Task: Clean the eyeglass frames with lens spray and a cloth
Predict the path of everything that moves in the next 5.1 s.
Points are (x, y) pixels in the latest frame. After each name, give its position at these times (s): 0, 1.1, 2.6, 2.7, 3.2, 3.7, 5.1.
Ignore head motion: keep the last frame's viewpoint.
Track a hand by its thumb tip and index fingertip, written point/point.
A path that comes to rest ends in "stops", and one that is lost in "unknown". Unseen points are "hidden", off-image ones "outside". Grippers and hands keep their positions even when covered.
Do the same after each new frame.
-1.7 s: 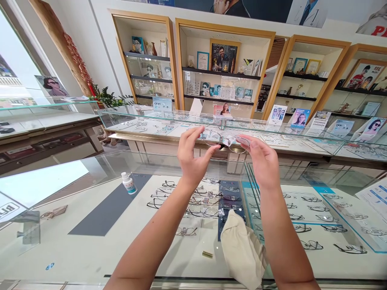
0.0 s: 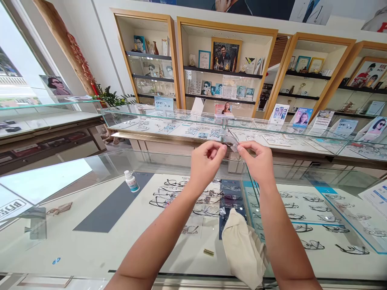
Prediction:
dark-rimmed eyeglasses: (230, 143) (222, 167) (222, 168) (222, 167) (226, 152) (224, 167) (222, 181)
left hand: (225, 146)/(224, 149) (210, 183)/(211, 182) (210, 178)/(211, 178) (210, 177)/(211, 177) (217, 154)/(217, 155) (222, 171)/(219, 173) (224, 183)/(220, 185)
right hand: (238, 147)/(237, 150) (236, 157)/(233, 156) (233, 161)/(234, 161) (233, 162)/(234, 161) (231, 160)/(236, 164) (235, 170)/(246, 178) (224, 182)/(228, 188)

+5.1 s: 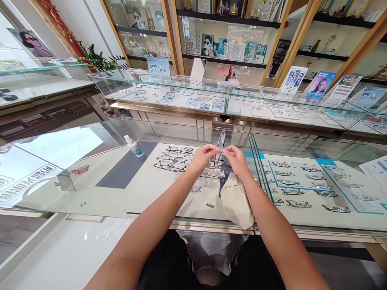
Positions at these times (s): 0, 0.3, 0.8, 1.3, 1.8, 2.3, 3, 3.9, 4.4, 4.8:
dark-rimmed eyeglasses: (220, 147) (222, 149) (224, 151) (217, 146) (211, 140) (217, 145) (219, 141) (219, 139) (226, 145) (229, 152)
left hand: (222, 150)/(218, 151) (224, 152)/(219, 153) (226, 155)/(221, 155) (216, 144)/(213, 147) (211, 141)/(208, 143) (219, 147)/(215, 148) (218, 146)/(216, 148) (216, 146)/(214, 148) (221, 152)/(219, 155) (224, 157)/(221, 160)
right hand: (223, 149)/(226, 155) (223, 151)/(225, 154) (224, 153)/(229, 155) (234, 148)/(237, 150) (234, 147)/(236, 149) (221, 154)/(223, 157) (224, 150)/(223, 144) (222, 165)/(223, 165) (221, 171)/(221, 171) (220, 176)/(221, 175)

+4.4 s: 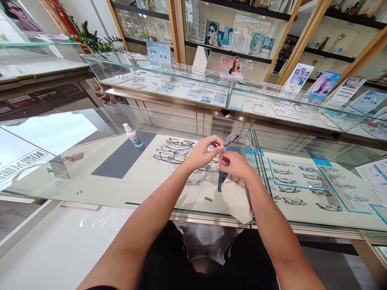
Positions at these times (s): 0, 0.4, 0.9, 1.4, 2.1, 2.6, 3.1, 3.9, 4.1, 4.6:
dark-rimmed eyeglasses: (230, 140) (233, 147) (224, 134) (225, 137) (231, 139) (230, 140) (233, 140) (231, 142) (229, 143) (222, 147)
small white spray bottle: (133, 135) (133, 135) (133, 135) (133, 135) (133, 135) hidden hidden (210, 144) (210, 144) (211, 148)
left hand: (225, 147)/(222, 149) (228, 152)/(224, 155) (222, 141)/(219, 143) (224, 144)/(220, 146) (158, 121)/(135, 117) unknown
right hand: (222, 166)/(223, 166) (221, 171)/(222, 170) (222, 164)/(222, 164) (220, 150)/(218, 143) (227, 145)/(225, 145) (228, 145)/(226, 145) (230, 144)/(228, 145) (231, 143)/(227, 147) (228, 145)/(224, 150) (224, 148)/(220, 153)

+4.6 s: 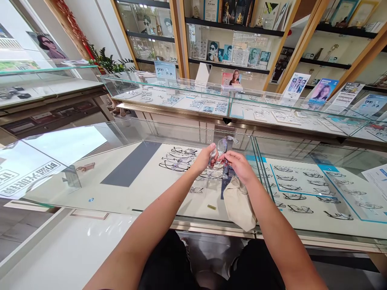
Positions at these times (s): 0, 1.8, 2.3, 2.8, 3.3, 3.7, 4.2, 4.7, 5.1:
dark-rimmed eyeglasses: (223, 154) (235, 147) (234, 151) (236, 153) (251, 146) (254, 143) stops
small white spray bottle: (213, 155) (148, 143) stops
cream cleaning cloth: (239, 204) (239, 204) (239, 204) (239, 204) (239, 204) (241, 202) (240, 195) (246, 183) (243, 185)
left hand: (216, 142)/(216, 160) (155, 140)/(149, 140) (157, 140)/(150, 140) (153, 144)/(145, 142) (222, 156)/(221, 157) (233, 188)/(229, 183) (239, 169)/(234, 176) (241, 193)/(247, 174) (239, 192)/(231, 189)
right hand: (224, 155)/(221, 160) (238, 147)/(235, 150) (237, 151)/(235, 156) (240, 155)/(240, 162) (255, 145)/(253, 150) (256, 141)/(257, 146) stops

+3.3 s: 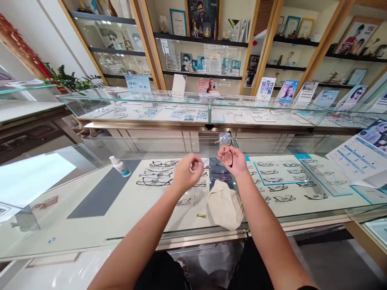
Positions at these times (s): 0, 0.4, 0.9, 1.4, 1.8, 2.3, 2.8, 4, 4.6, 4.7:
dark-rimmed eyeglasses: (226, 148) (230, 146) (229, 145) (231, 145) (231, 145) (224, 148) (211, 158) (202, 165) (202, 167) (202, 169)
cream cleaning cloth: (226, 205) (226, 205) (224, 198) (227, 184) (226, 187) (206, 165) (198, 156) (194, 158) (198, 158) (198, 160)
left hand: (200, 163)/(199, 164) (218, 192)/(214, 188) (219, 173)/(216, 180) (222, 195)/(228, 175) (223, 195)/(215, 194) (205, 161)/(205, 158) (195, 166)/(202, 149) (202, 157)/(199, 159) (202, 157)/(202, 161) (199, 154)/(199, 162)
right hand: (229, 147)/(228, 152) (231, 143)/(232, 148) (231, 144)/(232, 148) (233, 143)/(234, 147) (233, 143)/(233, 148) (226, 147)/(226, 152) (212, 158)/(212, 163) (203, 164)/(202, 171) (201, 165)/(201, 173) (199, 167)/(199, 174)

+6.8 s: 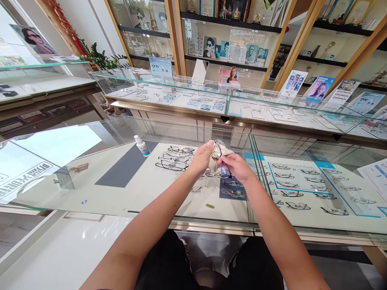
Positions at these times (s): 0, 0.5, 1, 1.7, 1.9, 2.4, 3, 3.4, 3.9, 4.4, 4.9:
dark-rimmed eyeglasses: (221, 160) (220, 162) (219, 162) (220, 160) (231, 149) (234, 146) (231, 148) (229, 148) (233, 148) (218, 140) (229, 146)
cream cleaning cloth: (218, 156) (218, 156) (217, 155) (217, 155) (216, 152) (228, 161) (226, 162) (224, 162) (228, 160) (216, 158) (219, 159)
left hand: (216, 141)/(218, 154) (215, 140)/(215, 154) (216, 141)/(215, 153) (213, 139)/(216, 154) (210, 136)/(217, 142) (230, 151)/(233, 162) (231, 154)/(232, 159) (227, 149)/(231, 153) (233, 158)/(234, 156) (216, 141)/(217, 151) (226, 147)/(225, 155)
right hand: (221, 157)/(218, 164) (218, 159)/(217, 166) (217, 159)/(215, 167) (219, 158)/(216, 165) (234, 148)/(231, 154) (237, 145)/(232, 150) (232, 147)/(226, 151) (230, 148)/(229, 152) (233, 146)/(232, 150) (225, 151)/(225, 151) (228, 149)/(226, 152)

